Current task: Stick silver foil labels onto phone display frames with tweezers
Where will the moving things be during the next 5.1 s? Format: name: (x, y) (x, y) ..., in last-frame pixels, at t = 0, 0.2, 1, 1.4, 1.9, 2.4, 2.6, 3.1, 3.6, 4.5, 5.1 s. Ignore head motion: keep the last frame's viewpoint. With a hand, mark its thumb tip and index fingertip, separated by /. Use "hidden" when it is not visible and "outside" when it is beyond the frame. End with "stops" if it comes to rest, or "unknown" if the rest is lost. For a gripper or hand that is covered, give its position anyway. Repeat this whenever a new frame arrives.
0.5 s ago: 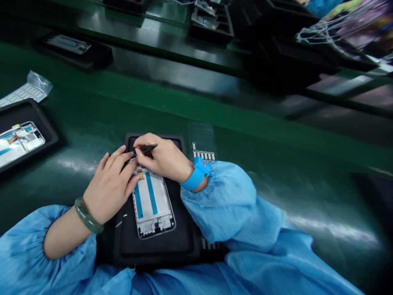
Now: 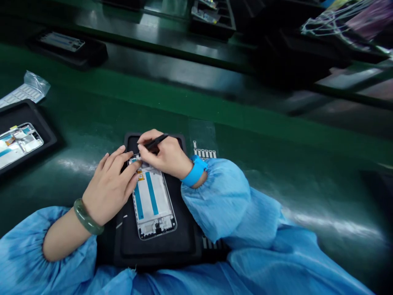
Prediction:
black tweezers: (154, 143) (172, 129) (227, 91) (222, 95) (213, 103) (166, 126) (152, 126) (149, 127) (150, 128) (157, 127) (149, 139)
black tray with phone display frame: (157, 200) (157, 200) (179, 97) (179, 89) (173, 83) stops
black tray with phone display frame: (22, 139) (22, 139) outside outside (95, 179) (140, 217) (139, 219) (144, 217) stops
left hand: (135, 175)/(140, 163) (135, 175)/(140, 165) outside outside (60, 207)/(48, 221) (112, 188)/(110, 179) (120, 171)/(126, 158) (121, 174)/(129, 162) unknown
right hand: (140, 147)/(138, 144) (154, 132)/(152, 134) (213, 95)/(216, 102) (195, 111)/(198, 101) (204, 97)/(189, 107) (143, 131)/(151, 128) (129, 131)/(140, 131) (129, 136)/(134, 134) (132, 135)/(135, 134) (135, 131)/(137, 129) (127, 149)/(131, 141)

